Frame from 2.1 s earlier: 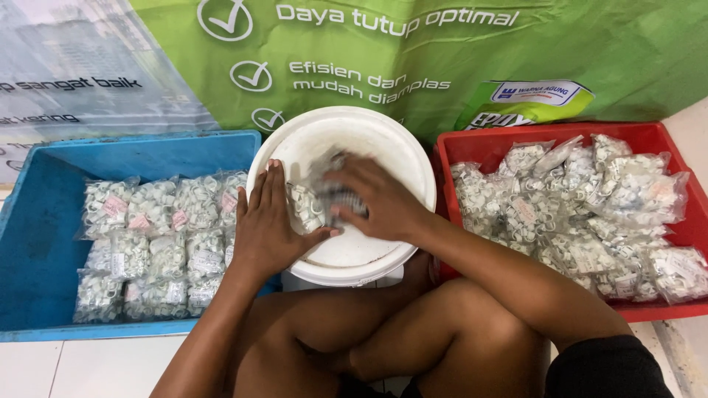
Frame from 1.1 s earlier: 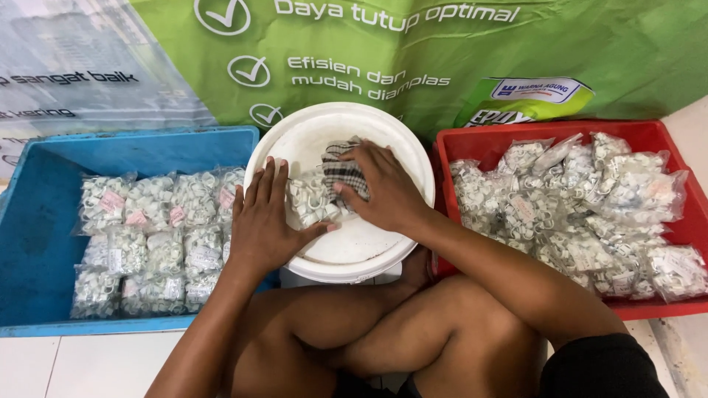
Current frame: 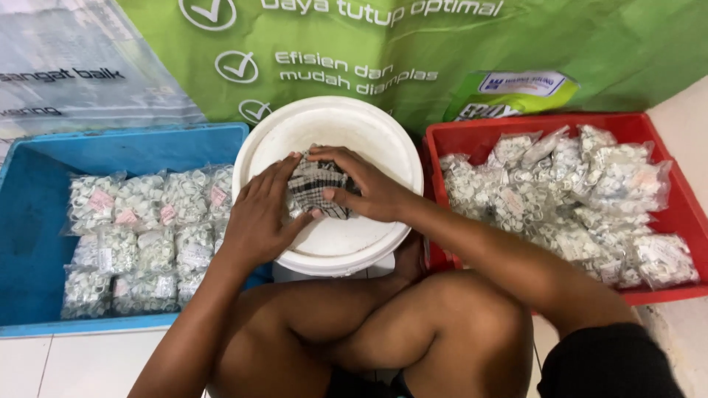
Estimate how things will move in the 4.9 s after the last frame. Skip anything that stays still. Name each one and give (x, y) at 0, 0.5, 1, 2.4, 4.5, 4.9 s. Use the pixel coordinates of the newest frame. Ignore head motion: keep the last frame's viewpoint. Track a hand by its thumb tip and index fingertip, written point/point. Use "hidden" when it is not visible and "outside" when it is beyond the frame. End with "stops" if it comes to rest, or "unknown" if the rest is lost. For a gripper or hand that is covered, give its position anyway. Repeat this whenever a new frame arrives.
right hand: (320, 192)/(307, 157) (325, 192)/(308, 158) (323, 192)/(309, 158) (608, 216)/(596, 203) (459, 336)/(494, 308) (498, 303)/(500, 294)

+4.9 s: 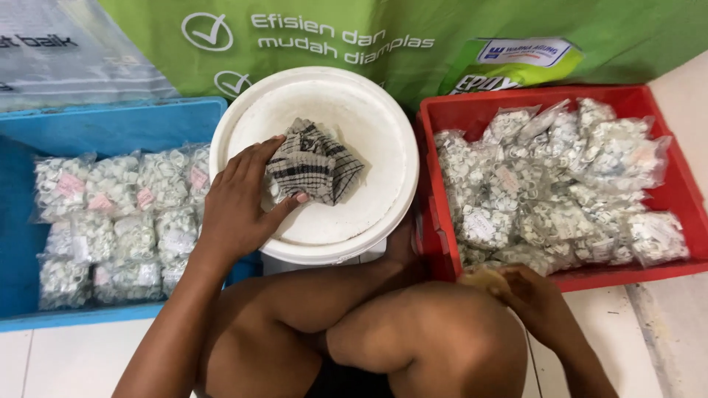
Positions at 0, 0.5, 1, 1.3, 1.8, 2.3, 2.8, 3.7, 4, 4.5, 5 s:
grey plaid cloth: (313, 164) (313, 164) (313, 164) (313, 164) (301, 132) (301, 139) (275, 182) (280, 187) (288, 155) (265, 172) (297, 169)
clear bag of white clips: (278, 188) (278, 188) (278, 188) (278, 188) (293, 170) (278, 174) (301, 153) (272, 175) stops
left hand: (303, 195)/(283, 140) (305, 196)/(283, 139) (305, 195)/(285, 140) (305, 196)/(281, 138) (309, 208)/(257, 137) (306, 211)/(260, 134) (288, 205)/(256, 137) (295, 218)/(252, 145) (309, 217)/(246, 150) (301, 206)/(256, 152) (309, 211)/(250, 147)
right hand: (493, 289)/(495, 279) (484, 293)/(465, 283) (493, 301)/(472, 276) (472, 198)/(459, 181) (288, 136)/(285, 122) (293, 167)/(290, 133) (275, 220)/(256, 184) (270, 225)/(256, 184) (275, 175)/(271, 140) (254, 199)/(239, 161) (295, 202)/(268, 162)

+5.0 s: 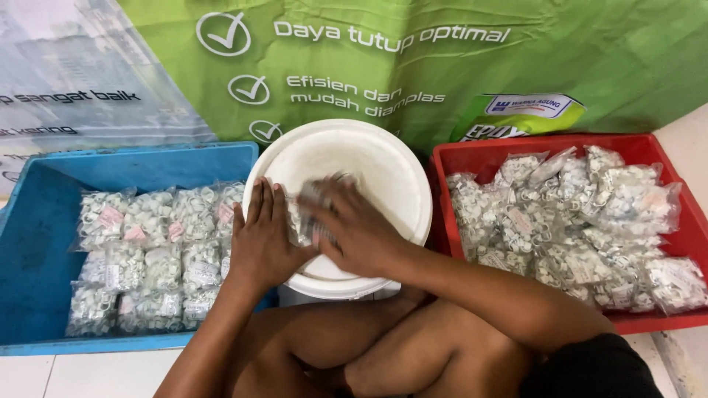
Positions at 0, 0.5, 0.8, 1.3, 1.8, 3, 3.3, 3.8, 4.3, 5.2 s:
grey plaid cloth: (321, 208) (333, 205) (348, 183) (343, 185) (332, 213) (330, 204) (320, 216) (321, 213) (328, 200) (306, 192)
left hand: (329, 247)/(279, 187) (330, 246)/(299, 179) (335, 244)/(302, 185) (332, 244)/(301, 187) (327, 246)/(299, 190) (332, 247)/(301, 188) (324, 248)/(298, 189) (326, 244)/(292, 182) (329, 244)/(295, 189) (332, 242)/(283, 189)
right hand: (318, 238)/(296, 202) (325, 235)/(313, 195) (342, 201)/(339, 170) (334, 200)/(327, 171) (328, 246)/(307, 208) (327, 223)/(299, 196) (312, 244)/(297, 206) (314, 237)/(300, 196) (323, 222)/(312, 186) (300, 208)/(296, 180)

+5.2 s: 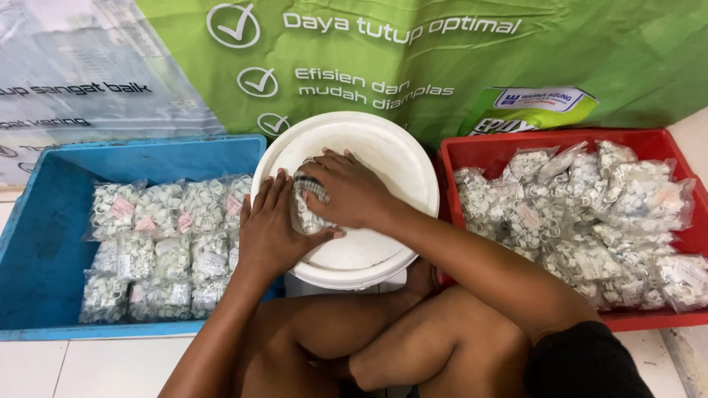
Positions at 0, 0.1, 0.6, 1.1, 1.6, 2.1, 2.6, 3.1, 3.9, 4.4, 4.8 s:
grey plaid cloth: (313, 182) (307, 213) (313, 207) (322, 211) (354, 167) (377, 152) (400, 132) (350, 163) (313, 197) (318, 203) (341, 165)
clear bag of white clips: (313, 209) (313, 209) (313, 209) (313, 209) (335, 215) (333, 197) (352, 174) (345, 190) (349, 199) stops
left hand: (339, 233)/(291, 180) (311, 237)/(288, 180) (321, 234)/(296, 181) (326, 239)/(299, 185) (314, 206)/(298, 193) (301, 204)/(276, 194) (316, 210)/(320, 192) (338, 222)/(312, 176) (334, 235)/(307, 176) (345, 236)/(309, 174) (348, 236)/(313, 171)
right hand: (307, 199)/(303, 171) (302, 236)/(286, 200) (311, 236)/(297, 186) (318, 239)/(304, 193) (349, 162)/(343, 144) (382, 136)/(372, 121) (418, 124)/(409, 101) (344, 191)/(332, 155) (305, 230)/(285, 201) (321, 216)/(299, 194) (347, 174)/(332, 153)

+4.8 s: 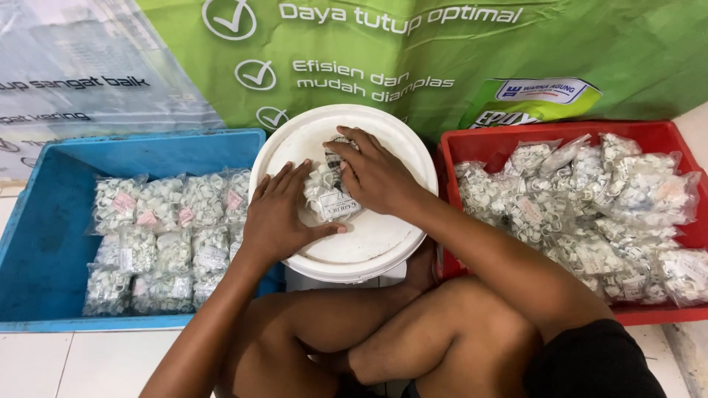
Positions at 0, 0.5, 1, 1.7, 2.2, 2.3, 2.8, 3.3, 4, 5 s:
grey plaid cloth: (340, 158) (331, 183) (336, 177) (336, 166) (341, 165) (339, 166) (323, 199) (325, 200) (328, 202) (332, 157)
left hand: (346, 229)/(311, 165) (342, 228)/(311, 176) (340, 220)/(314, 169) (326, 228)/(313, 163) (329, 233)/(318, 163) (330, 231)/(317, 166) (327, 223)/(303, 154) (342, 233)/(307, 157) (335, 235)/(302, 154) (348, 227)/(296, 168)
right hand: (346, 167)/(330, 146) (333, 184)/(315, 161) (330, 187)/(323, 151) (331, 174)/(319, 148) (335, 178)/(321, 151) (334, 179)/(322, 152) (316, 224)/(296, 197) (321, 228)/(299, 200) (321, 236)/(305, 208) (327, 169)/(321, 143)

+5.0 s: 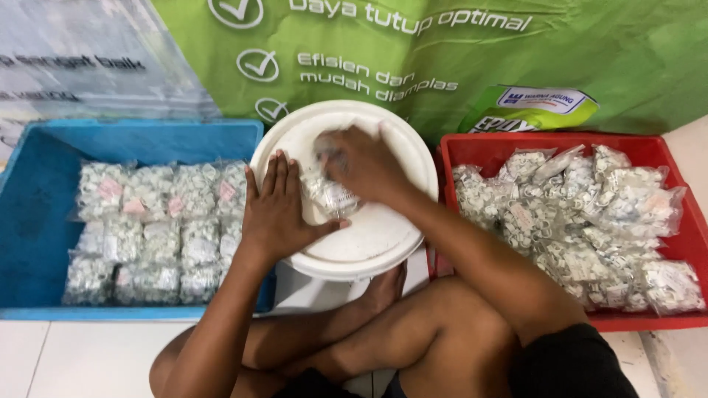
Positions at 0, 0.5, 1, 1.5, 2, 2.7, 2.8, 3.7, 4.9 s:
grey plaid cloth: (333, 154) (334, 157) (326, 160) (352, 149) (358, 151) (336, 175) (320, 188) (337, 174) (329, 177)
left hand: (347, 225)/(296, 163) (345, 224)/(301, 164) (345, 224)/(302, 165) (341, 219)/(305, 164) (341, 219)/(308, 164) (342, 218)/(306, 167) (338, 221)/(305, 171) (342, 219)/(307, 166) (332, 214)/(306, 171)
right hand: (327, 166)/(322, 139) (332, 177)/(321, 146) (323, 171)/(312, 144) (351, 169)/(339, 135) (346, 170)/(341, 132) (331, 209)/(310, 173) (320, 223)/(295, 195) (336, 210)/(315, 172) (327, 204)/(307, 180)

